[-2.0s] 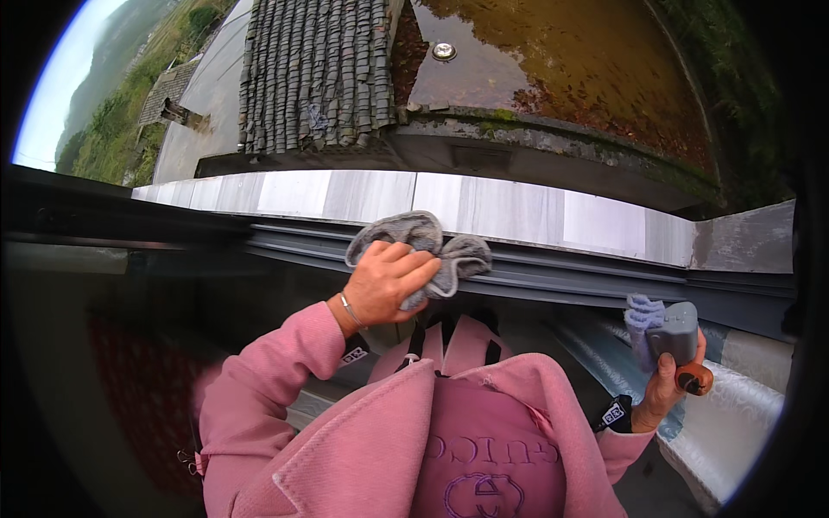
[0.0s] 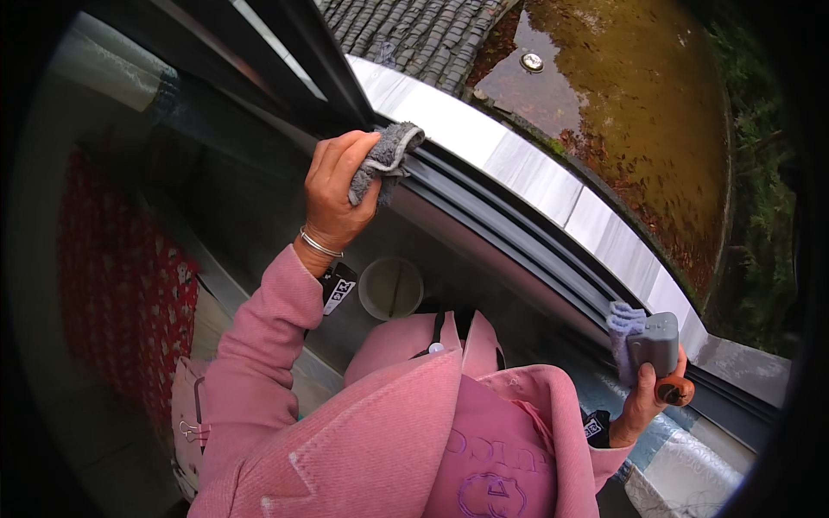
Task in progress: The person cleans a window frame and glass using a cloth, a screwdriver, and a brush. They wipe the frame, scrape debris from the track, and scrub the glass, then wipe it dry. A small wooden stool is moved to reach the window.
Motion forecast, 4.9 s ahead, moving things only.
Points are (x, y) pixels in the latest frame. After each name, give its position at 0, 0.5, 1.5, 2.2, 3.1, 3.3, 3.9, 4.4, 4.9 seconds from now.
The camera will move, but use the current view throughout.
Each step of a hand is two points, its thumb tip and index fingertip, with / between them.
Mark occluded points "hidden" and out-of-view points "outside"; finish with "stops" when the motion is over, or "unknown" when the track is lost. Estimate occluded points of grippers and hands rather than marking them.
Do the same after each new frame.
grey cleaning cloth: (386, 158) (300, 298) (273, 235) (282, 230) (316, 230) (338, 228) (372, 233) hidden hidden
grey track brush with lavender pad: (648, 342) (614, 297) (294, 197) (303, 195) (344, 205) (349, 202) (384, 204) hidden hidden
orange-handled screwdriver: (674, 390) (658, 333) (309, 215) (398, 95) (636, 298) (649, 360) (649, 328) (666, 337) (687, 353)
dark-framed sliding glass window: (278, 45) (278, 45) (278, 45) outside (513, 10) (560, 38) (728, 66) hidden hidden
left hand: (369, 172)/(375, 135) (291, 312)/(281, 286) (284, 238)/(298, 185) (286, 221)/(297, 194) (321, 227)/(337, 200) (328, 226)/(344, 199) (377, 225)/(400, 200) (442, 222)/(473, 197) (460, 233)/(494, 208)
right hand: (644, 370)/(670, 343) (618, 323)/(638, 290) (301, 211)/(305, 180) (365, 95)/(387, 60) (614, 270)/(644, 265) (643, 320)/(665, 319) (649, 326)/(685, 339) (660, 335)/(695, 350) (678, 349)/(706, 363)

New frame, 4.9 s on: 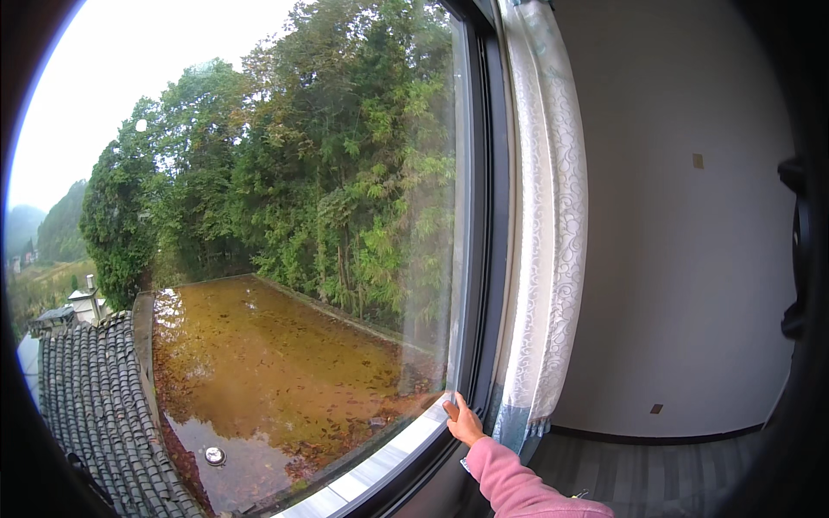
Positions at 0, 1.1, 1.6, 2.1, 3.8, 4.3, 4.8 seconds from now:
orange-handled screwdriver: (451, 411) (478, 369) (481, 398) (488, 479) (501, 54) (486, 46) (490, 56)
dark-framed sliding glass window: (259, 259) (281, 246) (305, 253) stops
left hand: outside outside outside/(400, 517) outside/(481, 507) unknown
right hand: (449, 418)/(458, 391) (473, 377)/(475, 364) (465, 408)/(469, 396) (486, 463)/(479, 462) (497, 57)/(496, 46) (482, 52)/(479, 42) (486, 62)/(483, 51)

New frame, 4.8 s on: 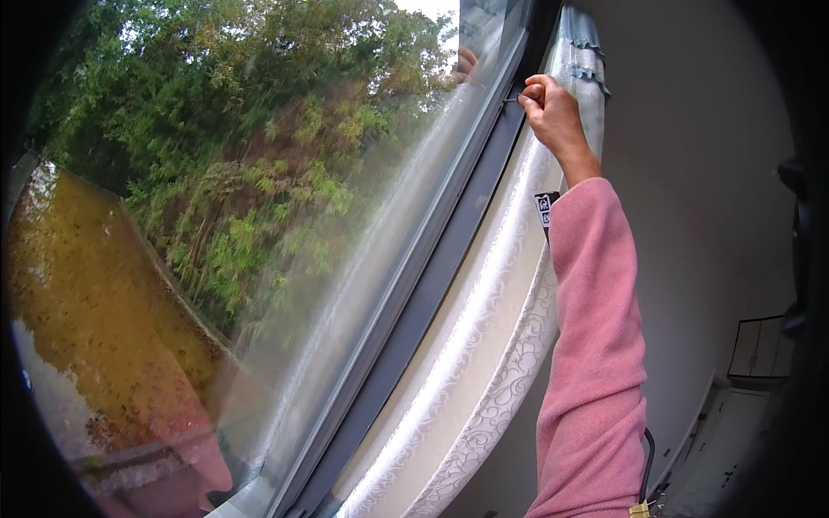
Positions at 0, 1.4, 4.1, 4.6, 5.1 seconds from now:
orange-handled screwdriver: (531, 95) (373, 512) (523, 100) (551, 122) (563, 429)
right hand: (522, 96)/(526, 84) outside/(373, 498) (517, 99)/(526, 88) (549, 123)/(560, 113) (602, 434)/(586, 403)

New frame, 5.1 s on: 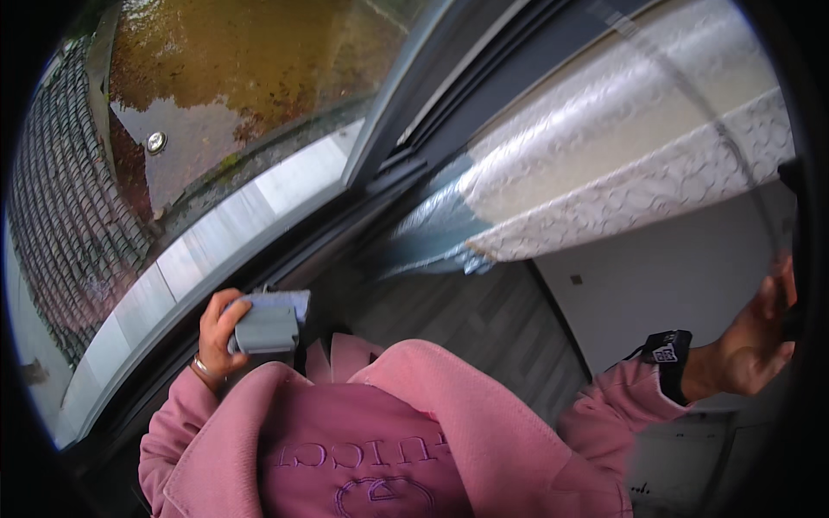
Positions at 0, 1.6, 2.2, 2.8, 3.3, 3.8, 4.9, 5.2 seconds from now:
grey cleaning cloth: hidden (386, 405) (379, 375) (359, 370) (382, 390) (335, 405) (319, 289) (302, 286)
grey track brush with lavender pad: (269, 325) (355, 409) (369, 375) (367, 380) (358, 380) (307, 389) (325, 321) (304, 315)
orange-handled screwdriver: (780, 278) (333, 423) (356, 389) (353, 395) (340, 391) (277, 395) (301, 275) (268, 271)
left hand: (256, 339)/(247, 303) (369, 419)/(356, 416) (376, 378)/(369, 378) (369, 382)/(365, 382) (368, 386)/(356, 382) (319, 399)/(302, 386) (313, 333)/(314, 301) (295, 330)/(293, 298)

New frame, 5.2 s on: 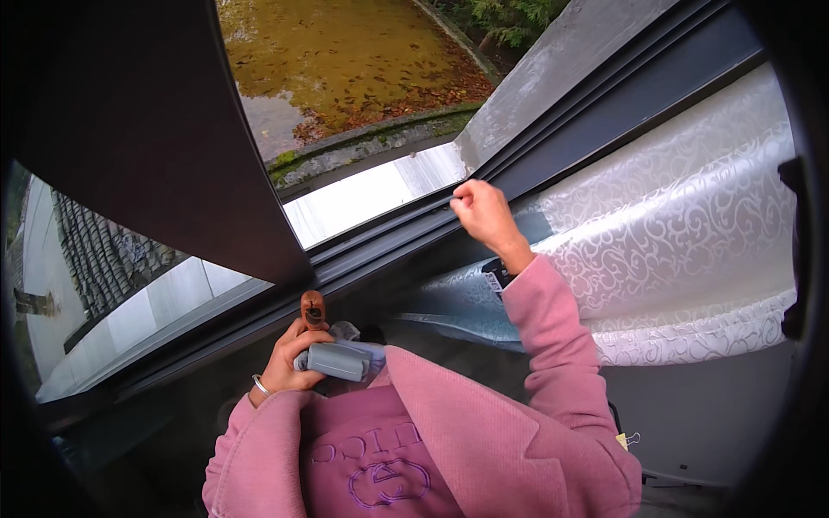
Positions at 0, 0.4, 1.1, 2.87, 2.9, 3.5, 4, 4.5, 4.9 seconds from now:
grey cleaning cloth: (343, 332) (365, 333) (353, 347) (349, 350) (348, 349) (347, 352) (337, 366) (339, 364) (336, 358)
grey track brush with lavender pad: (341, 360) (356, 361) (350, 370) (350, 372) (349, 371) (348, 372) (338, 385) (341, 382) (339, 378)
orange-handled screwdriver: (312, 310) (329, 309) (326, 320) (317, 330) (316, 330) (316, 330) (305, 343) (308, 344) (308, 337)
left hand: (329, 371)/(333, 342) (345, 372)/(350, 343) (339, 381)/(343, 352) (337, 385)/(337, 358) (337, 385)/(337, 358) (336, 387)/(336, 360) (326, 396)/(324, 373) (329, 396)/(327, 372) (329, 391)/(327, 367)
right hand: (452, 200)/(457, 196) (437, 218)/(456, 214) (430, 149)/(435, 140) (443, 200)/(447, 200) (450, 201)/(455, 203) (444, 218)/(451, 222) (461, 213)/(468, 210) (470, 216)/(475, 214) (472, 210)/(478, 210)

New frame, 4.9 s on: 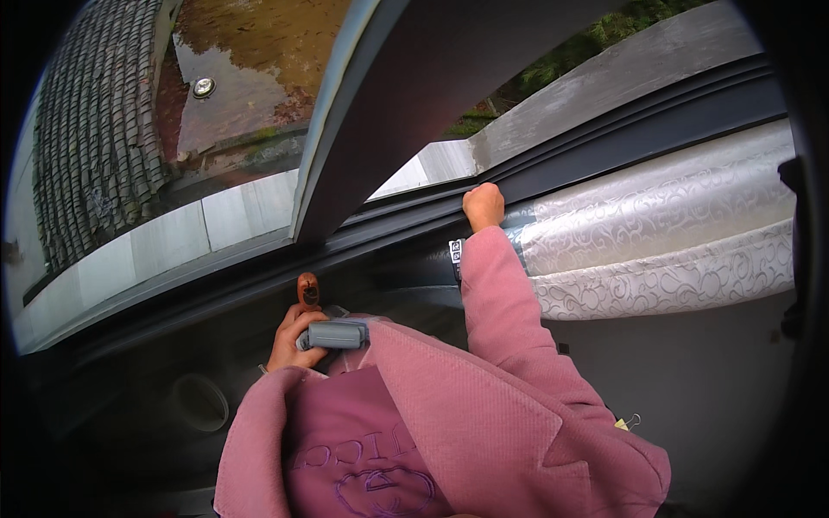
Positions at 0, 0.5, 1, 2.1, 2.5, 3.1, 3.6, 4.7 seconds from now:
grey cleaning cloth: (334, 313) (330, 323) hidden hidden hidden hidden (333, 332) (331, 325)
grey track brush with lavender pad: (335, 334) (333, 345) (367, 345) (374, 327) (374, 322) (354, 320) (335, 361) (326, 349)
orange-handled screwdriver: (308, 289) (307, 298) (365, 300) (568, 241) (566, 230) (514, 157) (478, 146) (496, 153)
left hand: (323, 348)/(325, 322) (317, 359)/(321, 332) (352, 358)/(366, 328) (358, 337)/(369, 310) (357, 334)/(368, 306) (339, 338)/(344, 303) (329, 378)/(325, 348) (320, 377)/(316, 337)
right hand: (471, 194)/(475, 195) (482, 117)/(482, 100) (371, 310)/(359, 289) (617, 245)/(601, 224) (612, 235)/(597, 213) (522, 170)/(518, 134) (472, 152)/(475, 128) (492, 132)/(502, 146)

